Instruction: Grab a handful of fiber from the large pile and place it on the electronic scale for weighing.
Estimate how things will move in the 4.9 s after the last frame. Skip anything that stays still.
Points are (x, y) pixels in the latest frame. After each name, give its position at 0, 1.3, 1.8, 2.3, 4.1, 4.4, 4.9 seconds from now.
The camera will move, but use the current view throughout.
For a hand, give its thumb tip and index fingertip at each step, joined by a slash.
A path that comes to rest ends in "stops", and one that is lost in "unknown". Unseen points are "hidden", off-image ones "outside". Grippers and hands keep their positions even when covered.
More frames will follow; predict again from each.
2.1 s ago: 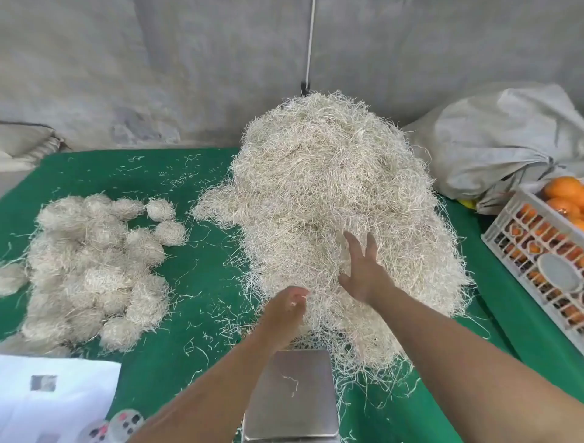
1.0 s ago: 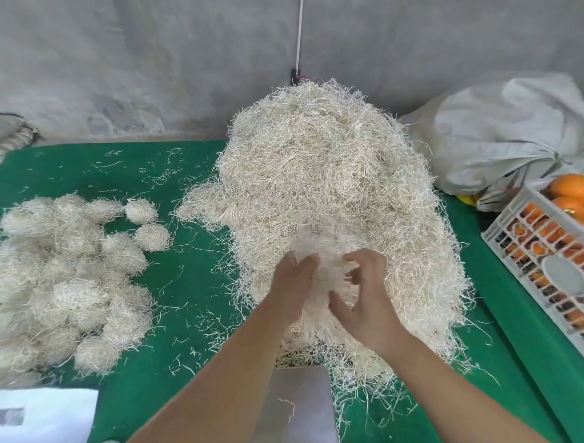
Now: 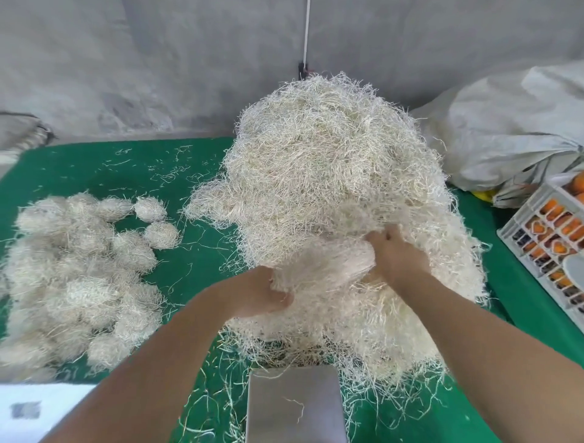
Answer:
clump of pale shredded fiber: (315, 272) (298, 252) (277, 238) (229, 236) (295, 300) (293, 385) (290, 402)
left hand: (289, 298)/(281, 300) (293, 253)/(297, 250) (270, 273)/(273, 248) (239, 251)/(237, 255) (278, 299)/(285, 303) (256, 369)/(245, 349) (262, 393)/(233, 371)
right hand: (384, 260)/(374, 238) (350, 267)/(331, 252) (320, 275)/(322, 219) (370, 263)/(369, 254) (286, 331)/(289, 290) (319, 399)/(309, 365) (315, 424)/(320, 362)

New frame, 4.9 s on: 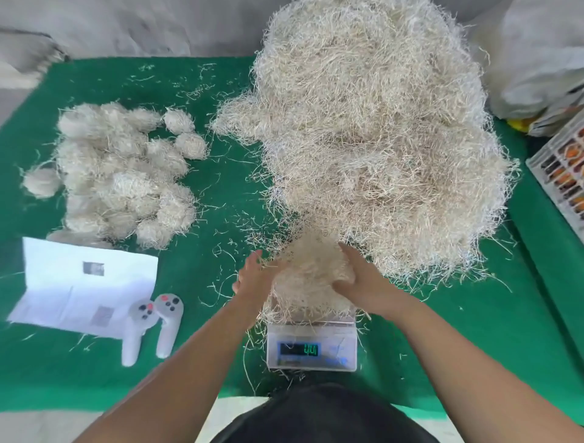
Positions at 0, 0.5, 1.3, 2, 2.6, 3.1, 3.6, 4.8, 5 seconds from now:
clump of pale shredded fiber: (310, 274) (318, 278) (318, 278) (308, 236) (331, 199) (325, 188) (318, 184) (315, 175) (328, 154)
left hand: (288, 260)/(262, 248) (309, 271)/(301, 237) (303, 270)/(296, 239) (297, 215)/(302, 231) (306, 187)/(316, 188) (328, 158)/(353, 179) (315, 176)/(323, 170) (308, 156)/(325, 174) (313, 151)/(314, 131)
right hand: (331, 285)/(339, 244) (338, 277)/(338, 247) (337, 285)/(345, 245) (301, 277)/(310, 229) (347, 184)/(348, 195) (320, 192)/(315, 192) (312, 163)/(301, 170) (309, 171)/(292, 184) (316, 165)/(298, 174)

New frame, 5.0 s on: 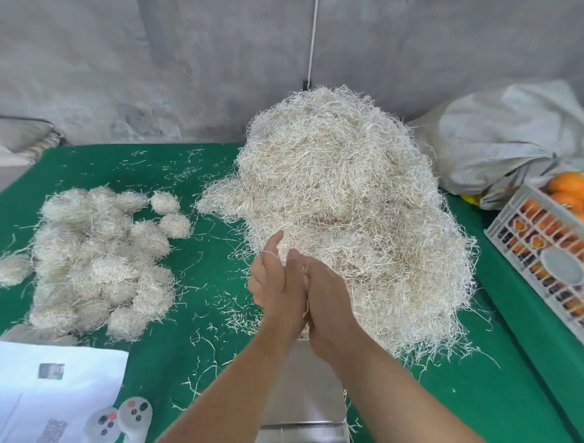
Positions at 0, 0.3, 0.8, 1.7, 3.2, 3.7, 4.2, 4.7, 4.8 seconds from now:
clump of pale shredded fiber: (301, 272) (316, 275) (261, 277) (93, 301) stops
clump of pale shredded fiber: hidden hidden hidden hidden (296, 239) (313, 259) (297, 243) (300, 236) (299, 242)
left hand: (291, 248)/(291, 229) (309, 247)/(325, 238) (273, 268)/(265, 268) (305, 300)/(301, 278) (267, 223)/(264, 223) (277, 276)/(278, 270) (272, 236)/(270, 236) (291, 242)/(298, 223) (279, 253)/(287, 243)
right hand: (294, 261)/(278, 269) (309, 244)/(296, 270) (300, 245)/(296, 243) (356, 275)/(362, 236) (411, 274)/(423, 262) (350, 279)/(336, 230) (376, 256)/(361, 230) (320, 250)/(314, 222) (328, 240)/(318, 222)

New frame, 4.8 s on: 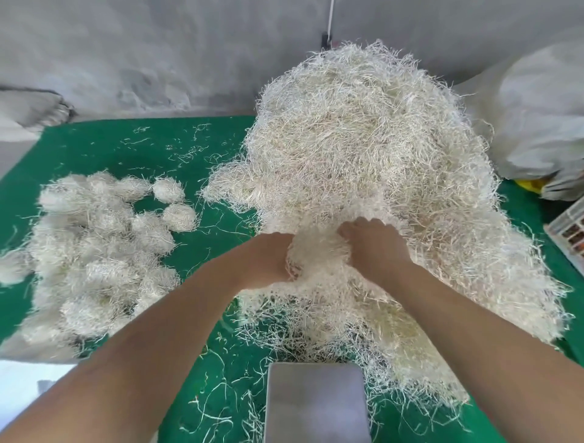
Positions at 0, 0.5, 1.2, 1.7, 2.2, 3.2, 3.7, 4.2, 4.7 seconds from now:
clump of pale shredded fiber: (318, 256) (289, 245) (269, 247) (294, 249) (253, 272) (327, 318) (313, 414) (311, 438) (311, 438)
left hand: (294, 272)/(304, 259) (252, 247)/(259, 247) (242, 271)/(247, 261) (296, 215)/(313, 231) (237, 237)/(257, 251) (340, 343)/(328, 313) (303, 411)/(292, 377) (285, 427)/(265, 385) (287, 436)/(285, 397)
right hand: (354, 251)/(342, 228) (355, 245)/(356, 224) (390, 247)/(413, 233) (336, 296)/(336, 239) (407, 254)/(411, 243) (327, 323)/(317, 312) (318, 428)/(327, 411) outside/(340, 384) outside/(333, 390)

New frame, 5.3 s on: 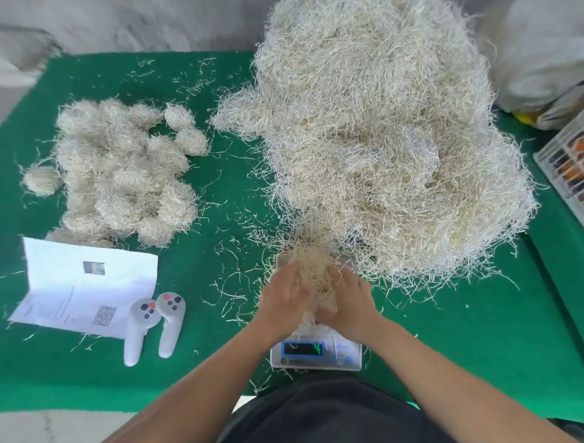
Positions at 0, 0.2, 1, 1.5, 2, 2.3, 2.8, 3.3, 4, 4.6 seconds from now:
clump of pale shredded fiber: (315, 279) (318, 251) (338, 118) (306, 98) (329, 69) (355, 46) (350, 66) (350, 83) (281, 144) hidden
left hand: (312, 281)/(299, 258) (326, 238)/(317, 232) (328, 82)/(352, 98) (297, 80)/(326, 78) (330, 75)/(361, 85) outside/(372, 3) (357, 78)/(388, 49) (366, 7)/(379, 0) (286, 151)/(281, 129) (203, 158)/(198, 128)
right hand: (318, 311)/(329, 268) (314, 277)/(307, 268) (352, 55)/(352, 104) (304, 69)/(322, 30) outside/(304, 41) (322, 52)/(344, 4) (349, 8)/(337, 21) (339, 46)/(327, 87) (289, 134)/(302, 121) (312, 175)/(312, 163)

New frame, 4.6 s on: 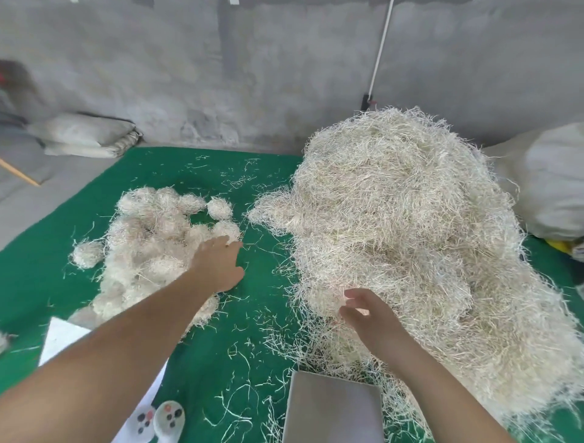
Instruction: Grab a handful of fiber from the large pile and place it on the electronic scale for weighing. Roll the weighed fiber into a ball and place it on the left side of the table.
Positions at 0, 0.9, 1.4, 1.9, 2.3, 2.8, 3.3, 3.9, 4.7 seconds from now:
clump of pale shredded fiber: hidden (397, 266) (378, 267) (337, 258) (357, 265) (371, 276) (370, 287) (351, 259) (353, 280)
left hand: (238, 267)/(238, 237) (408, 285)/(415, 284) (375, 256)/(369, 251) (300, 237)/(294, 233) (339, 234)/(350, 239) (378, 301)/(375, 278) (368, 311)/(364, 308) (338, 257)/(330, 256) (334, 295)/(347, 295)
right hand: (342, 304)/(342, 290) (390, 286)/(389, 256) (386, 307)/(405, 255) (433, 301)/(459, 274) (379, 321)/(389, 250) (410, 283)/(403, 266) (416, 288)/(416, 266) (386, 289)/(396, 268) (409, 287)/(405, 269)

